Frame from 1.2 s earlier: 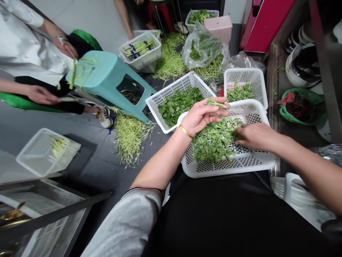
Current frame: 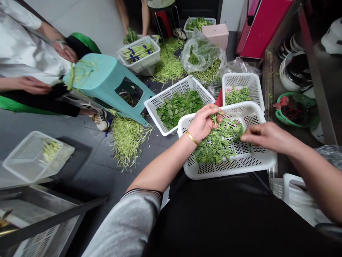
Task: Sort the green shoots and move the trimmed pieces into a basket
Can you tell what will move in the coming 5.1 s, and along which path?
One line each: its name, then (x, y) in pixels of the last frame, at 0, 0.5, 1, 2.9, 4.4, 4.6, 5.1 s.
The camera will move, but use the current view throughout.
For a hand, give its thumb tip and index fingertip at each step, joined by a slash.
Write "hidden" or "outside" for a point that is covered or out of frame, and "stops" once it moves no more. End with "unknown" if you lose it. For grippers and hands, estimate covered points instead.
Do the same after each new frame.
bunch of green shoots: (215, 119) (219, 125) (216, 124) (215, 123) (223, 123) (224, 123) hidden
left hand: (220, 107)/(218, 111) (231, 108)/(228, 119) (229, 109)/(221, 118) (224, 114)/(226, 116) (243, 118)/(228, 121) (246, 127)/(230, 127) unknown
right hand: (236, 133)/(245, 138) (232, 122)/(234, 123) (232, 128)/(234, 130) unknown

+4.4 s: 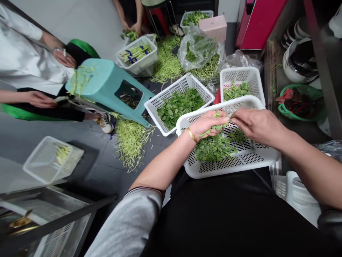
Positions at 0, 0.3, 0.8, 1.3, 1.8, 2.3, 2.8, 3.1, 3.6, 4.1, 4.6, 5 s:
bunch of green shoots: hidden hidden hidden hidden (214, 122) (217, 126) (214, 120) (212, 122) (210, 121) (205, 120) (208, 118) (215, 127)
left hand: (238, 117)/(224, 121) (241, 127)/(226, 127) unknown
right hand: (231, 119)/(232, 120) (250, 101)/(249, 115) (223, 158)/(221, 158) (244, 134)/(244, 139) (235, 135)/(240, 136) (237, 136)/(242, 135) (241, 123)/(246, 126) (239, 128)/(241, 127) (228, 132)/(230, 135) (228, 137)/(230, 137) (229, 135)/(236, 137) (226, 122)/(234, 127)

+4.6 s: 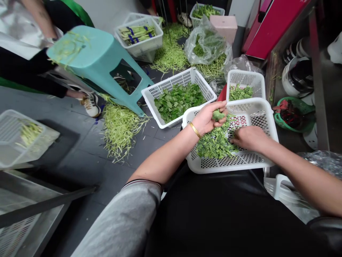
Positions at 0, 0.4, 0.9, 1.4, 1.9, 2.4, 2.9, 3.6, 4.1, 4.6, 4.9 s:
bunch of green shoots: (218, 116) (224, 125) (220, 123) (226, 119) (220, 124) (223, 124) (221, 119) (220, 118) (217, 122) (221, 124) (223, 127)
left hand: (231, 102)/(224, 109) (245, 113)/(231, 118) (240, 114)/(227, 115) (244, 127)/(235, 122) (235, 113)/(232, 117) (233, 119)/(235, 117) (242, 108)/(228, 112) (232, 107)/(230, 113) (228, 114)/(227, 116) (236, 116)/(231, 117) (244, 116)/(231, 120)
right hand: (233, 135)/(238, 138) (236, 121)/(241, 128) (247, 130)/(248, 127) (236, 130)/(241, 135) (229, 125)/(235, 127) (229, 125)/(238, 130) (217, 146)/(218, 145) (242, 111)/(246, 113) (230, 141)/(233, 141) (231, 143)/(232, 141) (235, 129)/(243, 133)

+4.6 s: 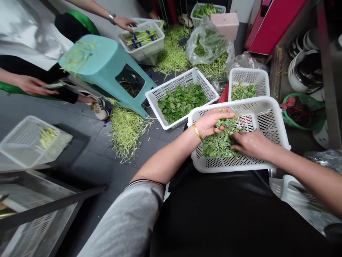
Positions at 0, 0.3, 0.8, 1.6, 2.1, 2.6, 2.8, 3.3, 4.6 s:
large white perforated basket: (238, 136) (238, 136) (238, 136) (238, 136) (230, 143) (235, 141) stops
bunch of green shoots: (223, 124) (225, 126) (227, 123) (253, 92) hidden hidden hidden hidden hidden
left hand: (238, 116)/(233, 116) (246, 115)/(233, 120) (239, 118)/(233, 118) (242, 103)/(240, 98) (215, 116)/(218, 116) (235, 100)/(237, 101) (238, 120)/(238, 119) (233, 119)/(231, 122) (220, 113)/(220, 122)
right hand: (234, 143)/(235, 140) (237, 129)/(246, 133) (243, 121)/(251, 120) (233, 162)/(237, 165) (226, 133)/(218, 133) (250, 130)/(246, 133) (242, 130)/(239, 134) (245, 140)/(239, 139) (248, 141)/(247, 143)

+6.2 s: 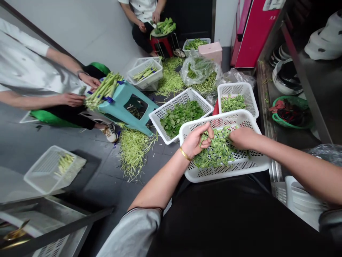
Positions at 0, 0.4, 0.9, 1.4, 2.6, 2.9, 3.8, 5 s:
bunch of green shoots: (205, 138) (205, 136) (208, 137) (197, 134) (208, 135) (198, 135) (197, 134) (240, 97)
left hand: (214, 117)/(209, 135) (216, 120)/(209, 129) (215, 122)/(209, 128) (200, 127)/(197, 128) (222, 123)/(217, 131) (209, 118)/(207, 126) (209, 119)/(205, 127) (233, 74)/(229, 83)

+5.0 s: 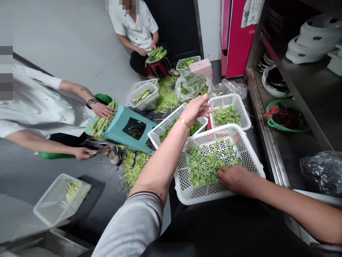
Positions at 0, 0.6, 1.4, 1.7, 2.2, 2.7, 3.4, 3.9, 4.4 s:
large white perforated basket: (218, 164) (220, 165) (211, 169) (208, 164) (212, 166) (221, 157) stops
leafy green sprig: hidden hidden hidden hidden (235, 107) (217, 109) (211, 145) hidden hidden
left hand: (212, 95)/(210, 102) (195, 137)/(198, 139) (192, 135)/(194, 138) (190, 133)/(191, 137) (192, 134)/(194, 136) (201, 135)/(198, 124) (210, 147)/(207, 153) (194, 137)/(196, 132) (188, 137)/(192, 133)
right hand: (220, 178)/(221, 179) (209, 176)/(198, 167) (235, 108)/(234, 110) (233, 109)/(233, 112) (236, 106)/(236, 107) (215, 108)/(221, 108) (210, 146)/(215, 149) (229, 164)/(231, 167) (209, 165)/(209, 167)

